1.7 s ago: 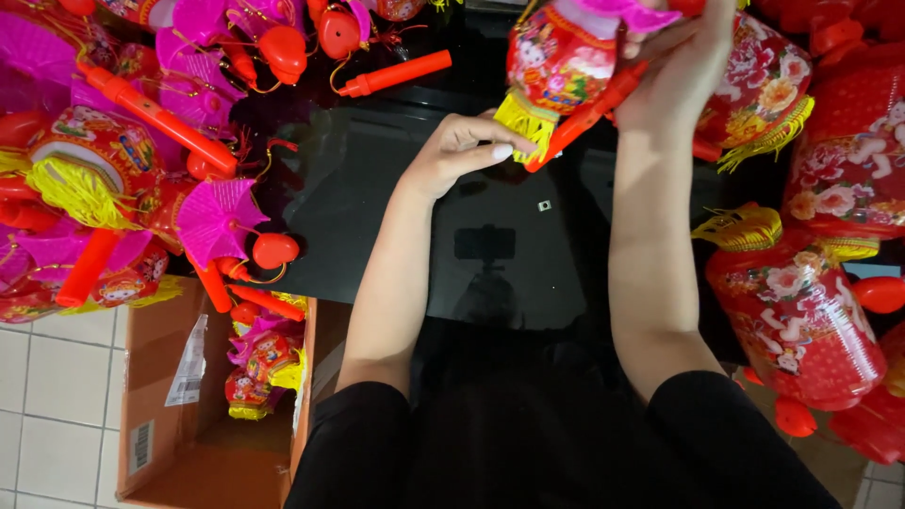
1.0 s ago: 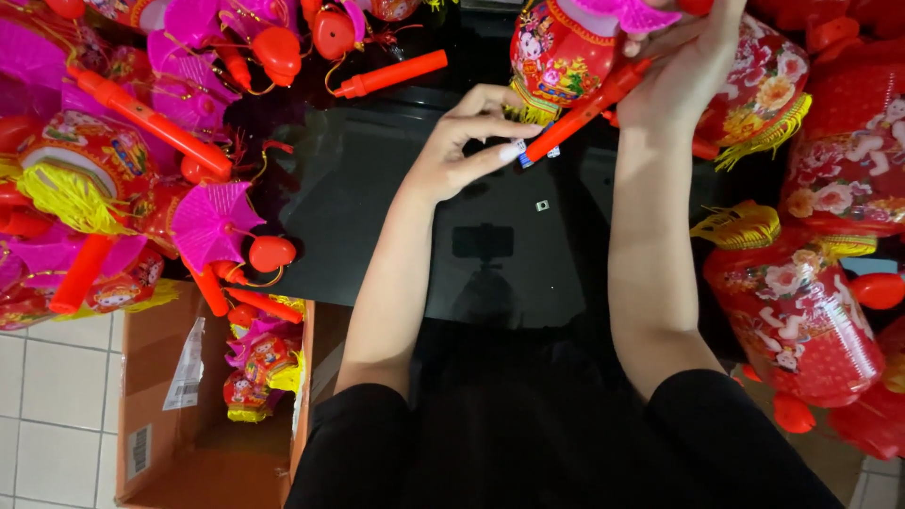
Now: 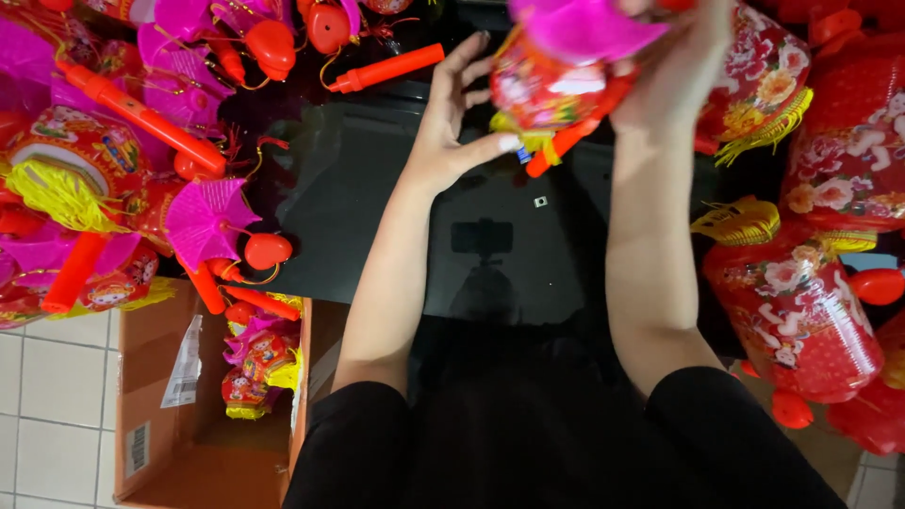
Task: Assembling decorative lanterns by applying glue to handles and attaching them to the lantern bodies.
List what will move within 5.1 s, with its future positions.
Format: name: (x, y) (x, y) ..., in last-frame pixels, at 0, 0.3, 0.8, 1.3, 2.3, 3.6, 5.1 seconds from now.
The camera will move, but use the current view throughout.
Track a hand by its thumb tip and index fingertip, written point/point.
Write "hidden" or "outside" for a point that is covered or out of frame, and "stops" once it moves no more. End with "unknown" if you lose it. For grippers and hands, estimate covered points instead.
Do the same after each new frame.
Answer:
small red lantern with pink canopy: (554, 73) (509, 90) (527, 77) (499, 92) (422, 67) (357, 142) (357, 142)
red tube lantern handle: (573, 133) (549, 136) (557, 125) (565, 130) (561, 156) (564, 185) (550, 126)
left hand: (512, 141)/(482, 54) (534, 156)/(533, 103) (509, 118)/(494, 75) (526, 174)/(492, 91) (470, 111)/(405, 49) (544, 118)/(549, 130) (507, 100)/(512, 84)
right hand: outside/(674, 7) outside/(590, 4) outside (624, 56)/(602, 37) (562, 64)/(536, 4) (575, 162)/(557, 136) (577, 157)/(579, 151)

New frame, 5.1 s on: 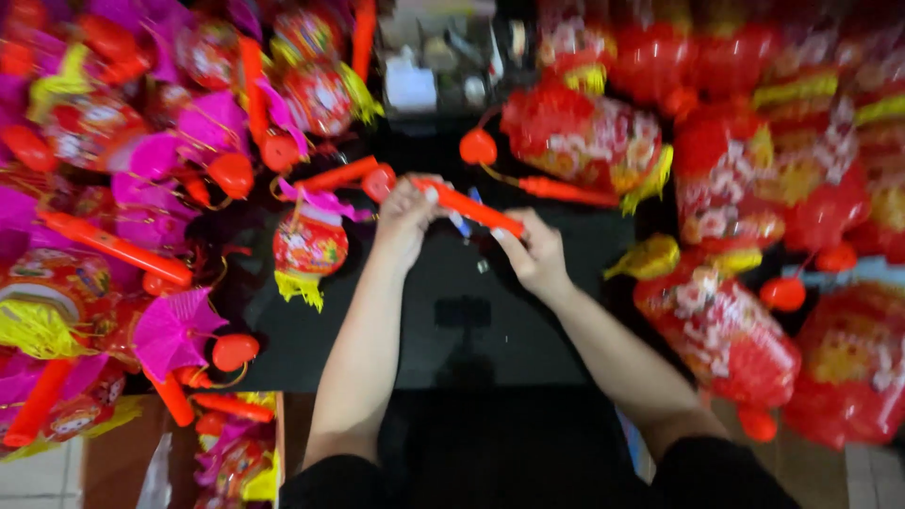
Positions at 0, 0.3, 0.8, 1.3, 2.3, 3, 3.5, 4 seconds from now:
red tube lantern handle: (474, 209) (463, 214) (474, 212) (475, 215) (477, 217) (426, 196) (411, 209) (432, 226)
blue and white battery: (461, 223) (461, 223) (461, 223) (461, 223) (461, 223) (461, 223) (462, 205) (463, 180)
left hand: (434, 194)/(437, 181) (434, 195)/(436, 184) (437, 194)/(439, 183) (438, 194)/(441, 183) (435, 191)/(441, 181) (425, 190)/(410, 191) (406, 185)/(404, 192) (435, 204)/(426, 210)
right hand: (500, 231)/(501, 226) (501, 228)/(502, 248) (498, 230)/(499, 217) (500, 235)/(504, 213) (497, 232)/(500, 217) (472, 227)/(487, 193) (465, 240)/(441, 214) (465, 190)/(472, 167)

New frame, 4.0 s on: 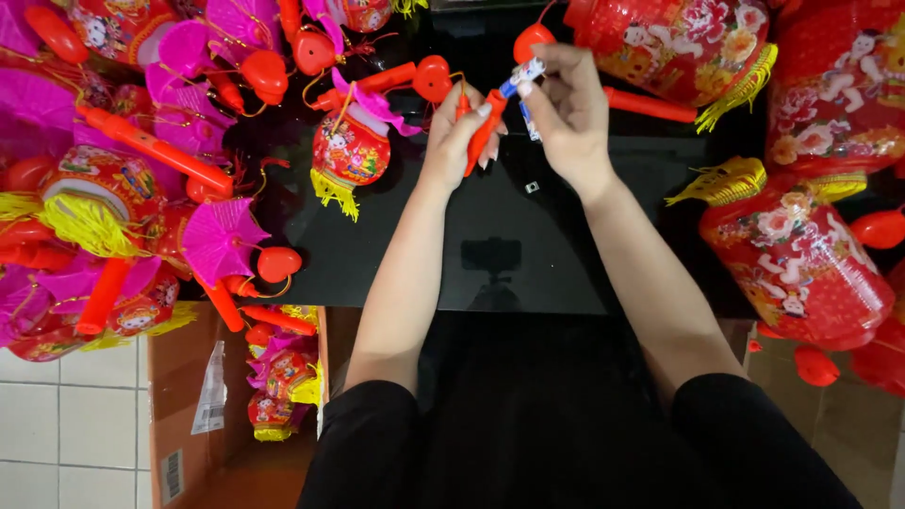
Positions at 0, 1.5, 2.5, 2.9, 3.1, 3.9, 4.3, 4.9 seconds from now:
red tube lantern handle: (482, 133) (482, 131) (438, 115) (428, 111) (429, 113) (440, 117) (449, 113) (478, 100)
blue and white battery: (530, 120) (530, 93) (433, 70) (416, 64) (418, 67) (435, 74) (442, 67) hidden
small square metal piece: (532, 187) (532, 187) (532, 187) (532, 187) (538, 185) (474, 44) stops
left hand: (487, 106)/(476, 114) (489, 111)/(478, 119) (424, 89)/(435, 97) (398, 82)/(432, 99) (399, 83)/(436, 104) (414, 85)/(447, 110) (419, 88)/(430, 96) (435, 84)/(445, 85)
right hand: (525, 84)/(536, 55) (530, 96)/(523, 80) (586, 56)/(580, 48) (544, 205)/(527, 187) (538, 194)/(537, 190) (526, 91)/(525, 73) (474, 142)/(487, 132) (471, 151)/(472, 128)

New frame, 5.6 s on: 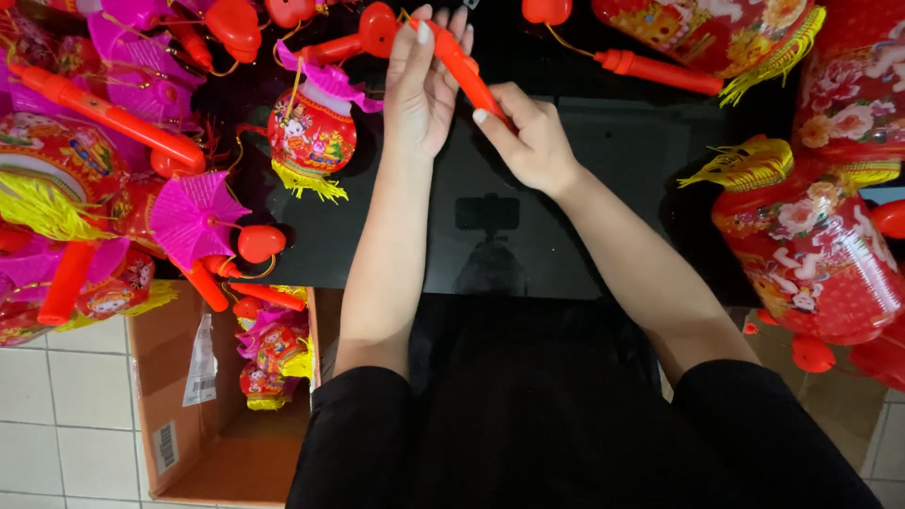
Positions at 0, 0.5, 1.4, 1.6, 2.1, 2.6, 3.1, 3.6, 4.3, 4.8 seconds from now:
red tube lantern handle: (467, 76) (476, 76) (488, 68) (478, 65) (486, 77) (491, 81) (485, 75) (484, 65) (489, 70) (503, 95)
left hand: (424, 33)/(430, 14) (439, 34)/(440, 18) (448, 34)/(457, 11) (446, 36)/(456, 10) (452, 38)/(454, 21) (455, 45)/(465, 24) (458, 42)/(459, 31) (470, 44)/(468, 17) (478, 47)/(475, 19) (485, 52)/(482, 22)
right hand: (482, 113)/(481, 100) (484, 103)/(499, 71) (493, 96)/(501, 89) (500, 93)/(489, 110) (482, 104)/(502, 93) (514, 80)/(488, 111) (507, 81)/(490, 106) (505, 82)/(493, 81) (492, 89)/(497, 83) (498, 85)/(500, 73)

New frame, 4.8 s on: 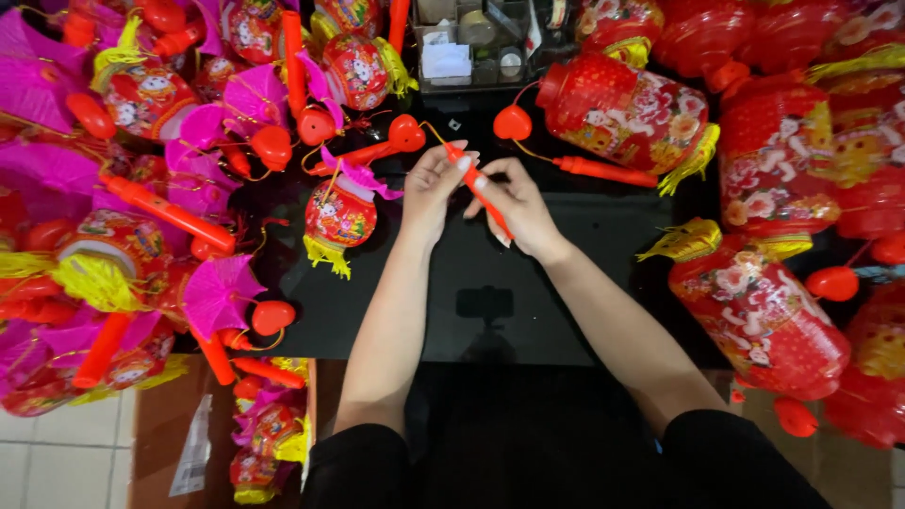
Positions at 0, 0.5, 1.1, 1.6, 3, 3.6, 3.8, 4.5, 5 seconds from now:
small red lantern with pink canopy: (341, 213) (341, 213) (341, 213) (341, 213) (341, 213) (385, 198) (417, 204) (467, 171) (466, 173)
red tube lantern handle: (482, 192) (479, 178) (481, 188) (476, 187) (499, 188) (509, 170) (519, 167) (528, 157) (535, 152)
left hand: (466, 161)/(464, 141) (464, 158)/(460, 137) (467, 166)/(468, 141) (469, 173)/(466, 147) (495, 185)/(483, 149) (418, 218)/(352, 176) (413, 188)/(400, 188) (442, 176)/(470, 170) (434, 176)/(465, 170)
right hand: (477, 184)/(479, 176) (474, 191)/(482, 171) (476, 191)/(480, 186) (482, 183)/(475, 190) (497, 176)/(483, 181) (512, 153)/(491, 174) (522, 147)/(502, 167) (535, 137)/(513, 157) (538, 139)/(520, 158)

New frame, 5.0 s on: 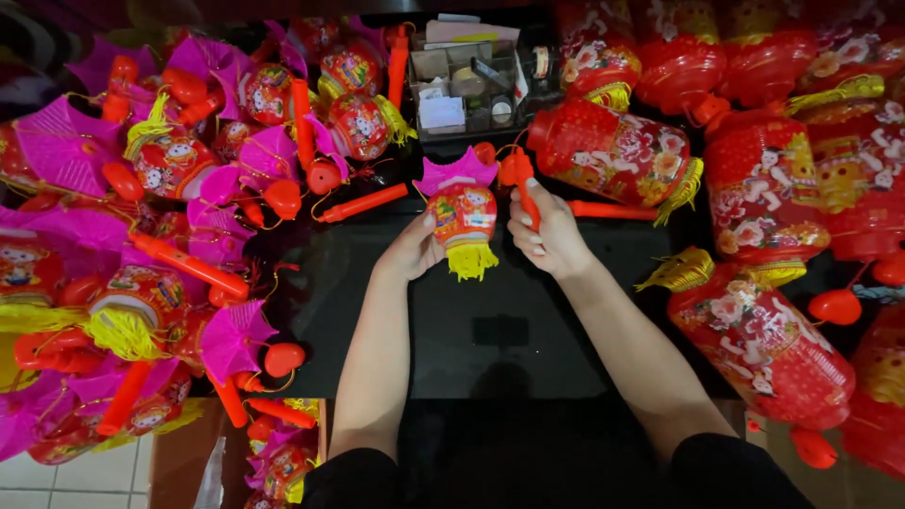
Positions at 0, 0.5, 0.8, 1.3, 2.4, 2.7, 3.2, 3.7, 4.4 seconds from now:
small red lantern with pink canopy: (462, 212) (449, 195) (475, 231) (492, 264) (490, 277) (488, 287) (448, 287) (412, 290) (412, 290)
red tube lantern handle: (526, 191) (521, 191) (532, 237) (537, 258) (552, 267) (540, 280) (547, 269) (558, 257) (536, 232)
left hand: (433, 216)/(464, 208) (465, 239)/(444, 188) (484, 270)/(462, 194) (481, 272)/(500, 267) (490, 322)/(483, 248) (481, 300)/(488, 269) (437, 293)/(410, 275) (550, 268)/(514, 223) (517, 221)/(511, 203)
right hand: (529, 178)/(513, 197) (513, 204)/(513, 175) (530, 244)/(514, 219) (544, 305)/(524, 280) (540, 276)/(539, 261) (540, 265)/(531, 241) (537, 241)/(526, 238) (558, 225)/(541, 260) (557, 244)/(549, 243)

